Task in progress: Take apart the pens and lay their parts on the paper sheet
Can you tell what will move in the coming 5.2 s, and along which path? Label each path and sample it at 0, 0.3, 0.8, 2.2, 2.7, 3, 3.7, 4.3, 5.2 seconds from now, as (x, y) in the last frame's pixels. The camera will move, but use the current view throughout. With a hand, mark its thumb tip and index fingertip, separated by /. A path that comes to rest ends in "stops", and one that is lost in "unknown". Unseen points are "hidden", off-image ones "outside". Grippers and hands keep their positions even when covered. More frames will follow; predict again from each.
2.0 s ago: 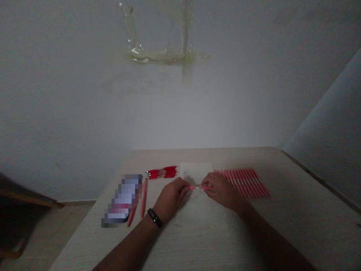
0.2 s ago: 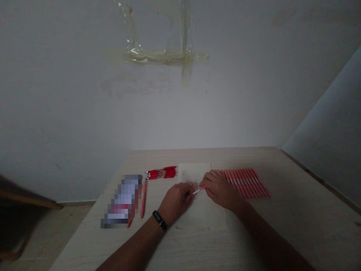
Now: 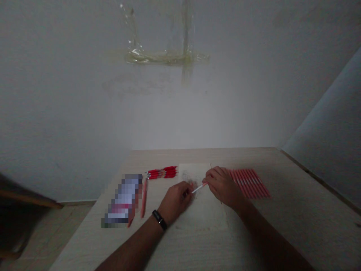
pink pen rear barrel: (206, 184) (213, 177) (210, 184) stops
left hand: (191, 194)/(192, 196) (189, 194)/(190, 195) (189, 194)/(189, 195) (188, 194)/(188, 195) (188, 194)/(189, 196) (189, 196)/(191, 197) (192, 193)/(192, 185) (190, 193)/(189, 185) (187, 192)/(188, 187)
right hand: (209, 183)/(204, 184) (216, 178)/(211, 178) (208, 185)/(207, 185) (214, 188)/(215, 188) (214, 185)/(216, 187) (207, 190)/(207, 191) (214, 190)/(215, 192) (213, 187)/(214, 189) (207, 183)/(210, 187)

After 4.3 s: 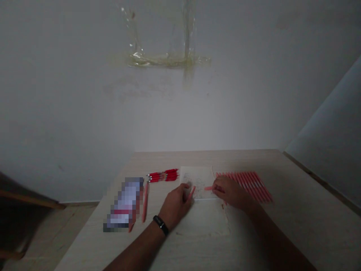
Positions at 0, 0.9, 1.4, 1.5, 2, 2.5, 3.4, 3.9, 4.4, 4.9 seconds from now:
pink pen rear barrel: (209, 188) (210, 188) (203, 187) (202, 191) (203, 193) (204, 195) (208, 191) (208, 190) (207, 190) (205, 193)
left hand: (192, 197)/(191, 189) (189, 196)/(190, 191) (187, 194)/(190, 194) (188, 195)/(191, 195) (188, 195)/(192, 195) (188, 196)/(190, 198) (185, 196)/(188, 194) (184, 198)/(187, 196) (185, 200)/(189, 196) (186, 199)/(190, 198)
right hand: (215, 190)/(216, 192) (209, 187)/(212, 191) (203, 190)/(202, 189) (202, 190)/(203, 192) (202, 195)/(201, 194) (201, 195)/(202, 194) (205, 192)/(207, 192) (205, 194)/(207, 192) (205, 193)/(205, 192) (203, 196)/(202, 195)

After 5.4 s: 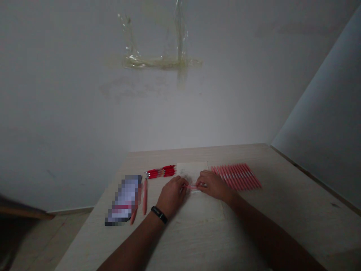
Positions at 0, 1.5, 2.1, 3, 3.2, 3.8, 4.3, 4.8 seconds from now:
pink pen rear barrel: (200, 186) (203, 181) (207, 181) stops
left hand: (184, 189)/(187, 188) (188, 187)/(187, 188) (174, 172)/(173, 178) (185, 187)/(187, 180) (184, 184)/(187, 179) (182, 178)/(181, 182) (183, 178)/(184, 180) (188, 178)/(190, 177)
right hand: (198, 188)/(198, 188) (203, 180)/(205, 180) (216, 172)/(220, 175) (215, 172)/(219, 176) (215, 172)/(218, 175) (216, 173)/(215, 175) (212, 174)/(212, 177) (206, 173)/(206, 175)

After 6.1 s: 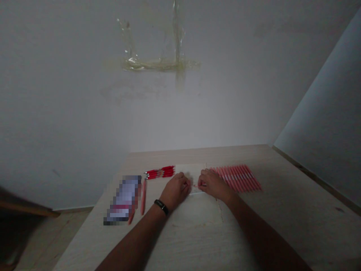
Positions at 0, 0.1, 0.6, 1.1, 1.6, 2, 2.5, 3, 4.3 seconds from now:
left hand: (189, 186)/(190, 188) (188, 185)/(188, 186) (189, 185)/(189, 186) (189, 186)/(190, 187) (191, 187)/(192, 188) (188, 182)/(186, 182) (189, 183)/(189, 182) (189, 187)/(191, 186) (191, 188)/(191, 187)
right hand: (200, 187)/(200, 186) (199, 187)/(200, 187) (198, 184)/(198, 184) (196, 186)/(198, 186) (194, 187)/(195, 187) (199, 181)/(200, 182) (200, 179)/(200, 180) (197, 180)/(196, 180) (209, 185)/(209, 186)

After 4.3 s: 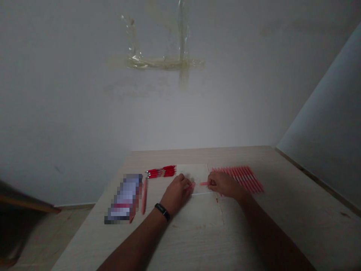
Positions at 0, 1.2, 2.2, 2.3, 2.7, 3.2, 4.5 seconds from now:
white pen refill: (201, 193) (197, 179) (196, 182) (196, 182) (197, 174) (199, 172) (196, 183)
left hand: (192, 188)/(193, 188) (183, 178)/(187, 181) (189, 181)/(191, 183) (188, 182)/(190, 181) (189, 189)/(188, 188) (187, 184)/(186, 183) (191, 186)/(191, 188)
right hand: (210, 186)/(211, 187) (213, 177)/(207, 176) (205, 182)/(202, 181) (204, 183)/(203, 184) (208, 178)/(207, 178) (210, 175)/(209, 175) (201, 183)/(201, 177)

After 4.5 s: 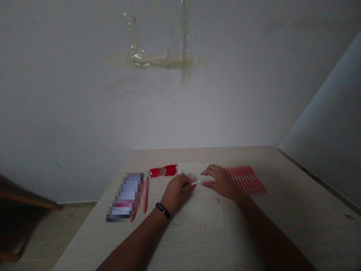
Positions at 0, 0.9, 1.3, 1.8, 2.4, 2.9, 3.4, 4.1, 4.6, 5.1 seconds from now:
pink pen front barrel: (191, 187) (191, 187) (191, 187) hidden hidden (193, 188) (188, 179) (193, 184) stops
pink pen rear barrel: hidden (209, 174) (208, 175) (198, 184) (198, 183) (207, 177) (210, 174) (205, 179) stops
white pen refill: (197, 182) (195, 180) (194, 180) (191, 181) (190, 183) (201, 171) (200, 174) hidden hidden hidden
left hand: (193, 185)/(192, 188) (189, 183)/(188, 184) (188, 185)/(188, 185) (193, 186)/(195, 183) (196, 186)/(193, 165) (189, 192)/(193, 184) (189, 183)/(191, 180) (192, 186)/(194, 188) (191, 184)/(195, 184) (191, 183)/(194, 182)
right hand: (203, 183)/(203, 177) (211, 174)/(211, 174) (210, 175)/(210, 175) (200, 186)/(199, 185) (197, 187)/(197, 186) (206, 178)/(205, 178) (212, 176)/(208, 176) (204, 180)/(202, 179) (204, 178)/(201, 180) (204, 181)/(206, 180)

